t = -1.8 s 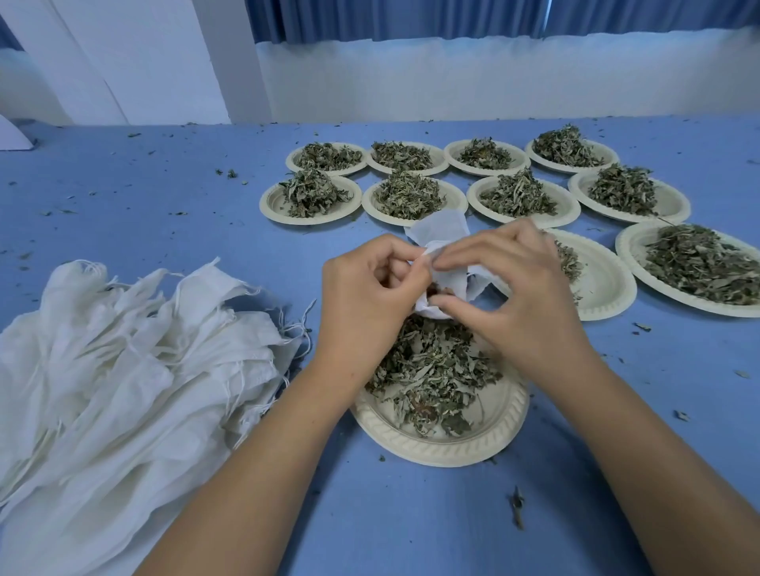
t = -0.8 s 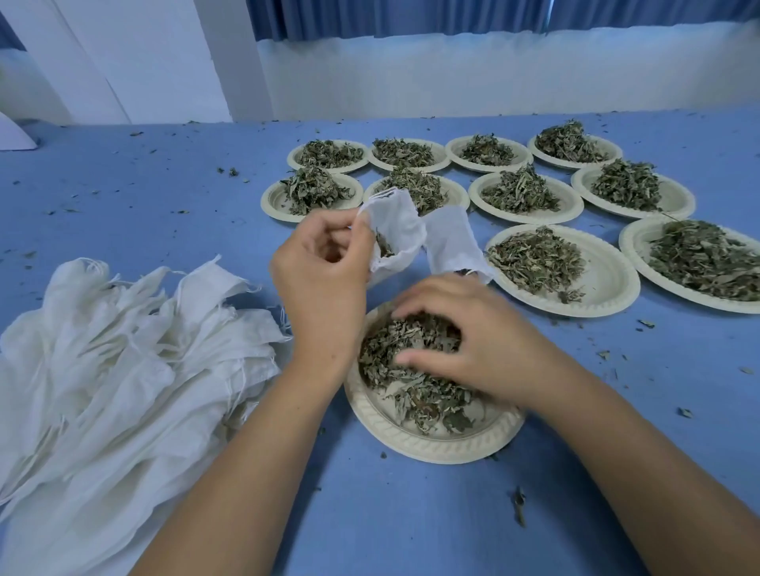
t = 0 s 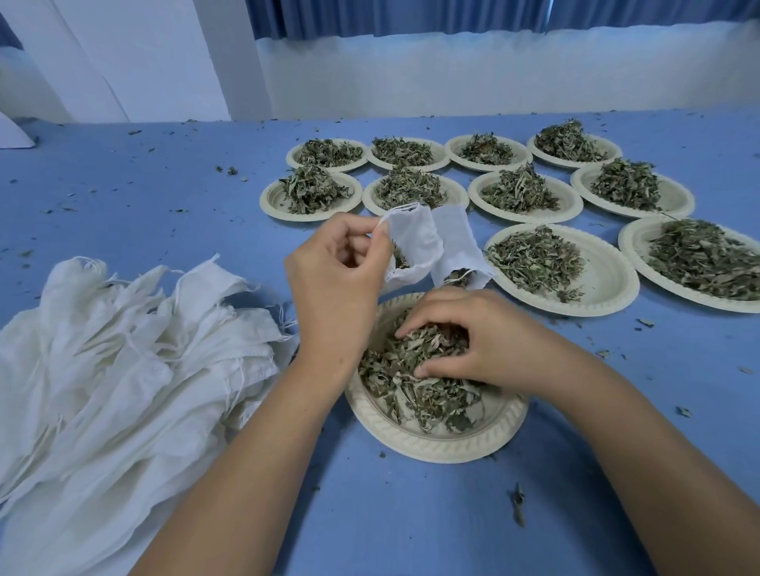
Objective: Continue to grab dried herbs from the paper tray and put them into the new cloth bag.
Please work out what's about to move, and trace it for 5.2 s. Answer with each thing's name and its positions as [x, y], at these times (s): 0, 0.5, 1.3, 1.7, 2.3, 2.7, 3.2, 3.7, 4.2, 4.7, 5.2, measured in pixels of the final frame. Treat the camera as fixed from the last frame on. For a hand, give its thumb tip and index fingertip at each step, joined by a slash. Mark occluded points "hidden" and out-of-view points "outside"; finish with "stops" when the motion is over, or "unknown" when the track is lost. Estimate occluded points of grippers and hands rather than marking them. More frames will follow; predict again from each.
white cloth drawstring bag: [411, 246] [420, 257] [427, 274] [431, 285] [432, 269] [436, 271] [438, 270] [444, 265] [424, 262] stops
clump of dried herbs: [432, 344] [440, 297] [447, 273] [453, 287] [424, 273] hidden hidden hidden hidden hidden hidden
clump of dried herbs: hidden hidden hidden hidden hidden hidden hidden hidden hidden [446, 338] [460, 333]
left hand: [381, 222]/[390, 232] [400, 238]/[406, 248] [419, 253]/[427, 261] [430, 257]/[437, 264] [415, 246]/[420, 255] [419, 248]/[426, 256] [429, 253]/[433, 263] [428, 249]/[431, 262] [392, 229]/[400, 241] stops
right hand: [406, 371]/[391, 336] [428, 310]/[424, 271] [442, 292]/[431, 252] [440, 296]/[430, 277] [483, 252]/[449, 277] [425, 283]/[426, 279] [419, 290]/[434, 280] [435, 270]/[415, 307] [407, 334]/[427, 374] [422, 365]/[409, 341] [440, 347]/[418, 339]

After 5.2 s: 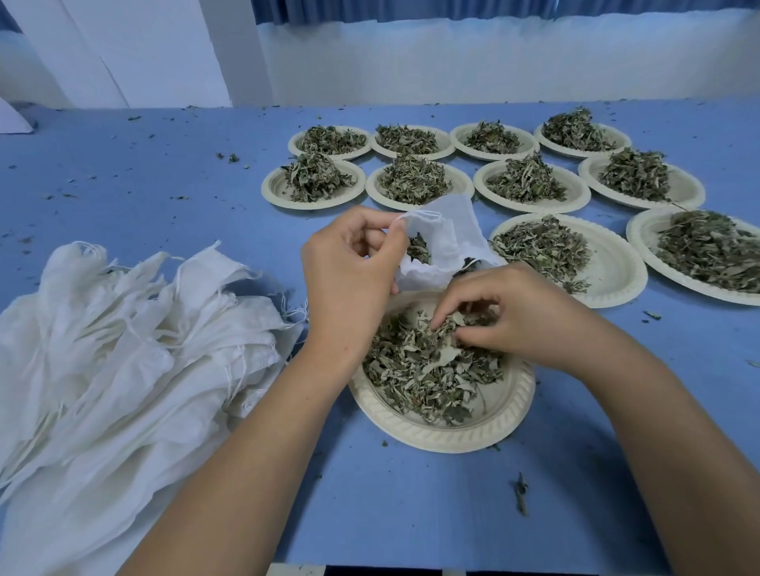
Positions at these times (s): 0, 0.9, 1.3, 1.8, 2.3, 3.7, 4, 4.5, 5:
white cloth drawstring bag: [427, 249] [434, 254] [435, 267] [435, 268] [440, 259] [445, 258] [445, 256] [447, 260] [425, 246]
clump of dried herbs: [465, 323] [457, 275] [464, 274] [463, 259] [453, 260] [443, 263] hidden hidden hidden
left hand: [401, 218]/[407, 232] [428, 239]/[435, 246] [433, 254]/[440, 258] [429, 247]/[436, 255] [426, 239]/[432, 250] [426, 236]/[431, 247] [429, 238]/[434, 247] [428, 237]/[432, 239] [402, 216]/[413, 225]
right hand: [444, 337]/[423, 329] [454, 273]/[445, 256] [454, 277]/[442, 253] [444, 265]/[446, 240] [443, 279]/[440, 237] [486, 244]/[454, 259] [458, 262]/[433, 281] [473, 250]/[448, 267] [418, 350]/[425, 330]

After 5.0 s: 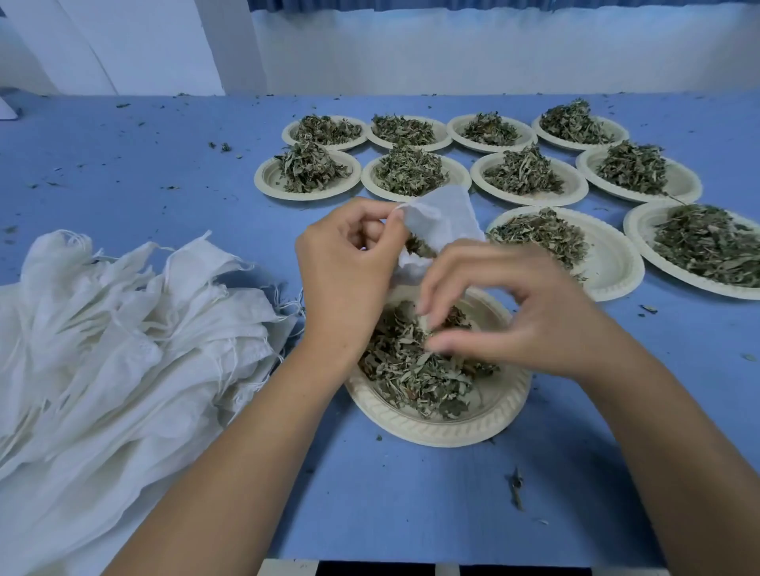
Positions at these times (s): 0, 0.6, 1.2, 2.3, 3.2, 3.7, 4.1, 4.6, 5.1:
white cloth drawstring bag: [422, 238] [425, 237] [436, 249] [437, 249] [432, 248] [426, 242] [422, 238] [425, 240] [437, 264]
clump of dried herbs: hidden [427, 315] [450, 248] [438, 264] hidden hidden hidden hidden hidden
clump of dried herbs: hidden hidden hidden hidden hidden hidden hidden [457, 305] [468, 272]
left hand: [398, 206]/[409, 216] [400, 207]/[408, 217] [421, 224]/[431, 228] [424, 224]/[432, 225] [412, 221]/[424, 224] [398, 214]/[411, 219] [389, 206]/[400, 215] [394, 208]/[405, 216] [437, 235]/[449, 240]
right hand: [414, 343]/[421, 323] [431, 330]/[410, 310] [462, 255]/[456, 228] [462, 248]/[435, 258] [424, 271]/[428, 270] [513, 198]/[482, 255] [448, 362]/[431, 327] [454, 307]/[438, 292] [450, 286]/[439, 251]

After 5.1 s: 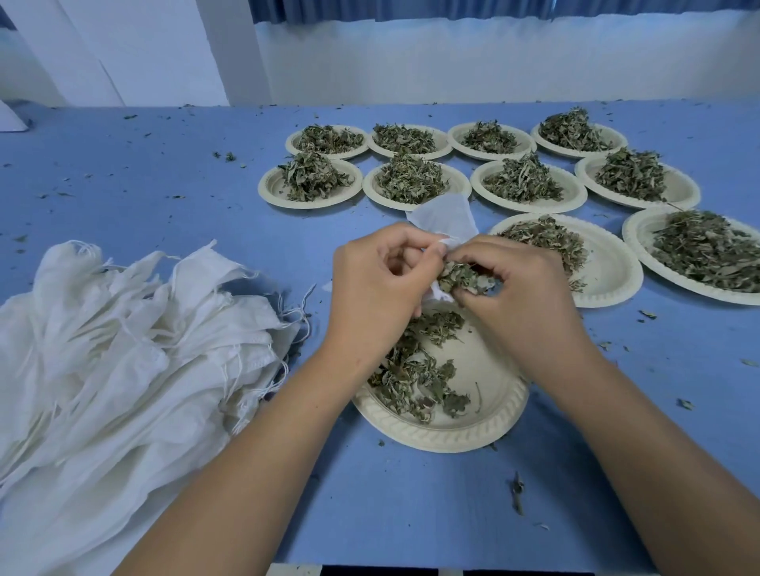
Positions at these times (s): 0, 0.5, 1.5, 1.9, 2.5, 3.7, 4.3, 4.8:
white cloth drawstring bag: [436, 271] [433, 260] [441, 270] [444, 266] [435, 252] [412, 238] [427, 247] [447, 267]
clump of dried herbs: [467, 278] [466, 273] [448, 272] [444, 276] hidden hidden hidden hidden
clump of dried herbs: hidden hidden hidden hidden hidden hidden [435, 335] [442, 281]
left hand: [436, 243]/[447, 247] [426, 236]/[434, 243] [436, 242]/[444, 251] [429, 242]/[437, 249] [416, 227]/[425, 235] [377, 205]/[389, 219] [397, 217]/[407, 229] [435, 242]/[445, 244]
right hand: [449, 292]/[438, 258] [439, 276]/[442, 257] [443, 274]/[466, 268] [462, 251]/[476, 237] [426, 277]/[427, 265] [416, 349]/[424, 323] [419, 343]/[407, 337] [433, 280]/[436, 280]

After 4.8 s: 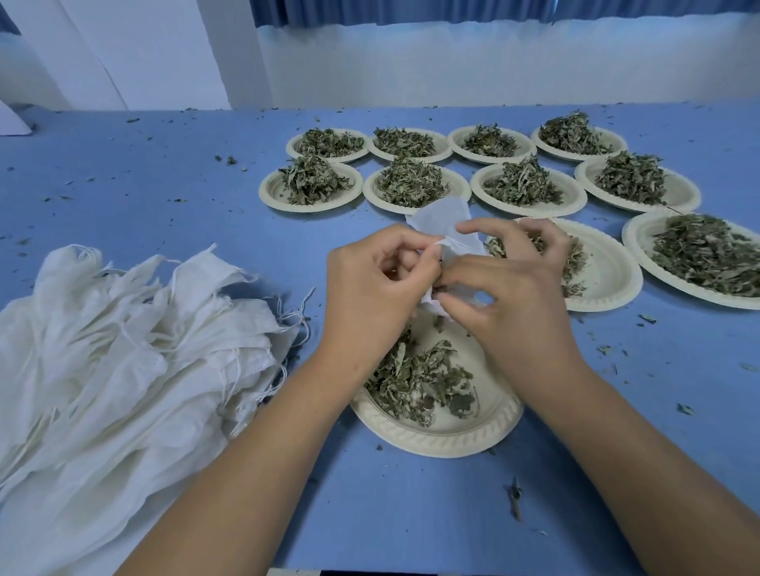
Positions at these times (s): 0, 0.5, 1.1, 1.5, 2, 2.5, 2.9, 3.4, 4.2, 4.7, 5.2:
white cloth drawstring bag: [444, 271] [428, 255] [424, 254] [429, 263] [431, 260] [436, 268] [447, 266] [445, 256] [425, 250] [431, 251] [434, 266]
clump of dried herbs: hidden hidden [433, 329] [450, 257] [434, 266] hidden hidden hidden hidden hidden hidden
clump of dried herbs: hidden hidden hidden hidden hidden hidden hidden hidden [431, 356] [453, 301] [458, 272]
left hand: [433, 246]/[443, 249] [408, 229]/[416, 235] [403, 226]/[412, 233] [423, 239]/[432, 245] [423, 240]/[431, 247] [434, 246]/[440, 256] [439, 251]/[448, 256] [424, 240]/[434, 241] [392, 220]/[402, 230] [408, 228]/[419, 230] [427, 246]/[436, 250]
right hand: [430, 284]/[434, 284] [430, 279]/[427, 284] [410, 349]/[406, 329] [445, 269]/[457, 251] [440, 278]/[435, 281] [434, 296]/[430, 309] [422, 297]/[412, 315] [447, 277]/[406, 276] [421, 397]/[393, 336] [445, 318]/[429, 289] [446, 282]/[443, 254]

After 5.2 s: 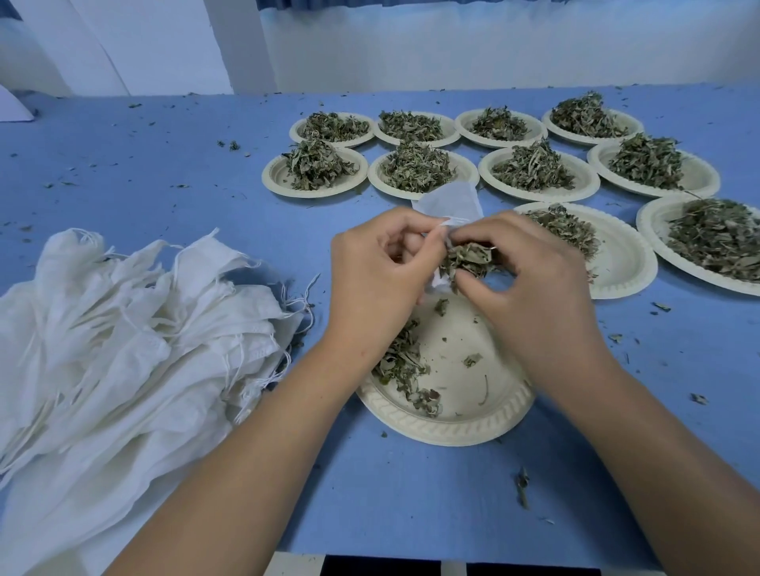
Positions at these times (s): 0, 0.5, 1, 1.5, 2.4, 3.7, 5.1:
white cloth drawstring bag: [443, 252] [450, 257] [454, 249] [441, 238] [431, 238] [433, 246] [453, 251]
clump of dried herbs: [468, 258] [465, 252] [445, 254] hidden hidden hidden hidden
clump of dried herbs: hidden hidden hidden hidden [397, 348] [456, 236] [451, 271]
left hand: [436, 231]/[445, 235] [441, 230]/[452, 237] [436, 226]/[444, 231] [412, 208]/[422, 217] [401, 204]/[411, 213] [421, 214]/[434, 217] [439, 231]/[448, 228]
right hand: [456, 268]/[453, 239] [448, 270]/[454, 253] [487, 243]/[460, 246] [512, 227]/[483, 264] [441, 281]/[463, 346] [468, 255]/[463, 231] [480, 267]/[431, 259]

